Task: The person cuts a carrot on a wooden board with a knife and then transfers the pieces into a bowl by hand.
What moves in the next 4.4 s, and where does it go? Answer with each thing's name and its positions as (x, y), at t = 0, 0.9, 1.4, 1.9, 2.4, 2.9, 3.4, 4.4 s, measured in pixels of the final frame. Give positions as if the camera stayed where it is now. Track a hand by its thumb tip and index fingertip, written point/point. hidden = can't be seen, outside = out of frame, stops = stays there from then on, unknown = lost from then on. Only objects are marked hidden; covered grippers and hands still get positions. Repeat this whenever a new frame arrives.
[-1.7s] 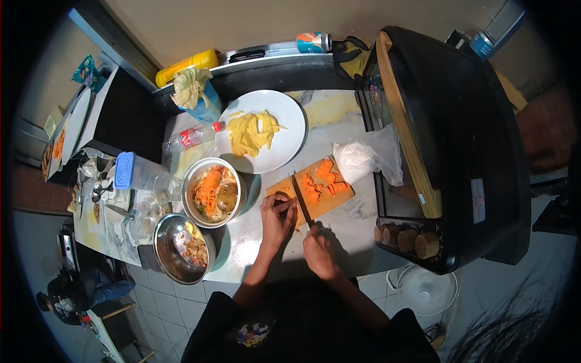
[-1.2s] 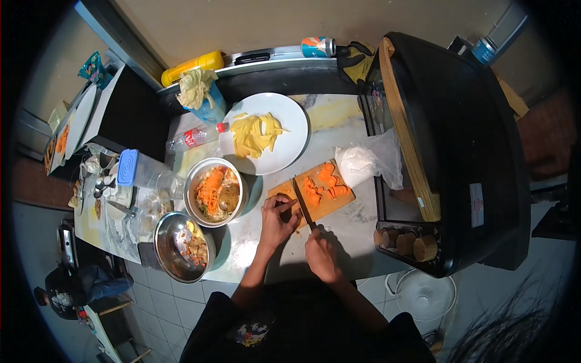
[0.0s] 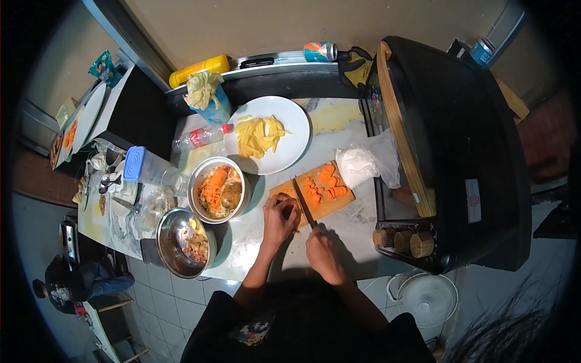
kitchen knife: (305, 206) (319, 209) (320, 209) (311, 208) (309, 209) (311, 213) (311, 210) (309, 208)
small carrot piece: (295, 203) hidden hidden (256, 200) hidden hidden hidden hidden
left hand: (294, 209)/(293, 202) (299, 206)/(295, 199) (300, 206)/(297, 195) (258, 204)/(254, 192) (207, 197)/(196, 183) (285, 212)/(285, 200) (289, 202)/(290, 199) (282, 209)/(283, 196)
right hand: (309, 239)/(317, 229) (325, 239)/(327, 236) (324, 238)/(327, 232) (318, 237)/(322, 236) (317, 237)/(322, 236) (318, 241)/(321, 240) (318, 237)/(321, 238) (316, 234)/(319, 233)

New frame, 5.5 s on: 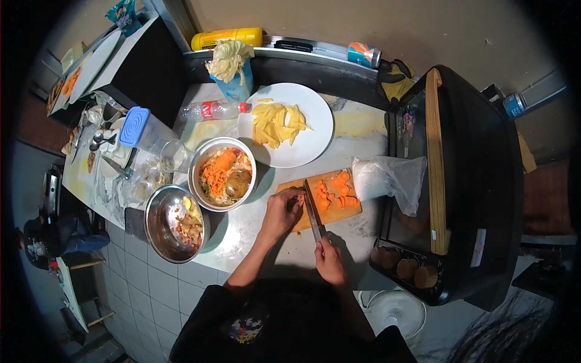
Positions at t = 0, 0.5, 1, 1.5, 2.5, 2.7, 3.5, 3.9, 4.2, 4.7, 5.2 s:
kitchen knife: (313, 217) (319, 213) (315, 212) (311, 206) (313, 205) (311, 204) stops
right hand: (317, 245)/(319, 243) (320, 242)/(322, 239) (317, 240)/(319, 238) (312, 238)/(317, 229) (312, 238)/(317, 228) (309, 239)/(314, 228) (308, 240)/(315, 227) (310, 242)/(318, 230) (311, 243)/(320, 230) (314, 237)/(319, 228) (309, 237)/(320, 225)

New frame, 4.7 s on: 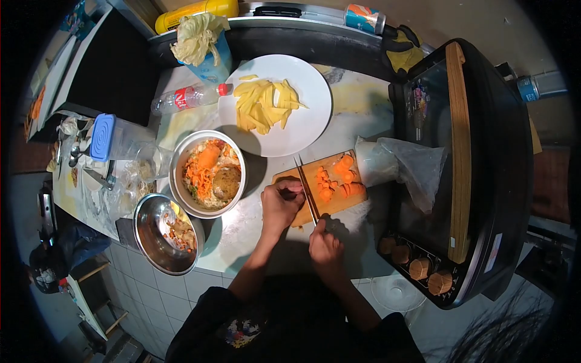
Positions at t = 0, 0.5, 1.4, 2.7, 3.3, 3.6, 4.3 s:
right hand: (317, 230)/(322, 220) (311, 230)/(322, 215) (313, 231)/(323, 220) (312, 236)/(320, 229) (313, 231)/(317, 228) (314, 238)/(320, 233) (313, 237)/(320, 227)

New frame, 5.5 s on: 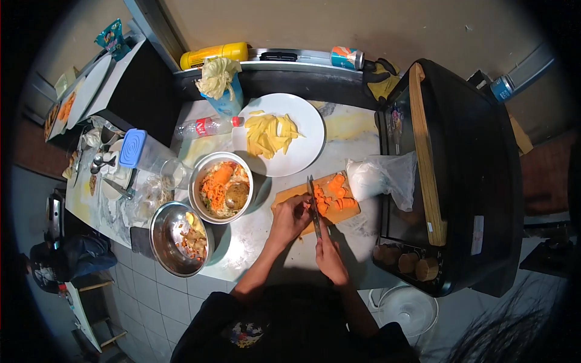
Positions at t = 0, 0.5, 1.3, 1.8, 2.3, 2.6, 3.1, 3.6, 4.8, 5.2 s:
kitchen knife: (315, 214) (319, 218) (318, 219) (317, 218) (310, 225) (309, 217) (308, 211) (306, 207) (302, 206) (301, 206)
left hand: (306, 210)/(307, 199) (293, 211)/(295, 204) (299, 208)/(300, 198) (298, 207)/(299, 198) (294, 213)/(302, 200) (294, 201)/(299, 189) (295, 207)/(294, 196) (297, 206)/(292, 196) stops
right hand: (317, 244)/(322, 218) (322, 247)/(326, 227) (320, 247)/(327, 220) (322, 252)/(325, 222) (312, 252)/(320, 224) (317, 243)/(318, 219) (316, 245)/(315, 220) (315, 244)/(312, 217) (316, 243)/(309, 217) (314, 244)/(307, 216)

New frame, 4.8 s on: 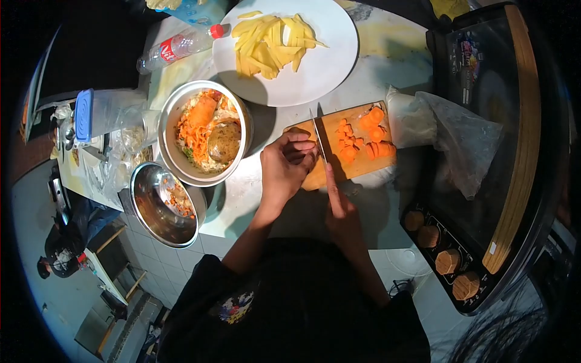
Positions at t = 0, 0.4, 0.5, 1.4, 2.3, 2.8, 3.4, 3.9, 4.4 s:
kitchen knife: (321, 148) (320, 148) (321, 149) (321, 146) (320, 144) (321, 150) (327, 169) (336, 165) (339, 169)
right hand: (337, 201)/(330, 168) (334, 201)/(328, 168) (335, 201)/(328, 168) (335, 200)/(330, 167) (338, 203)/(329, 164) (336, 209)/(327, 175) (341, 220)/(333, 188) (345, 218)/(346, 186) (347, 217)/(350, 184)

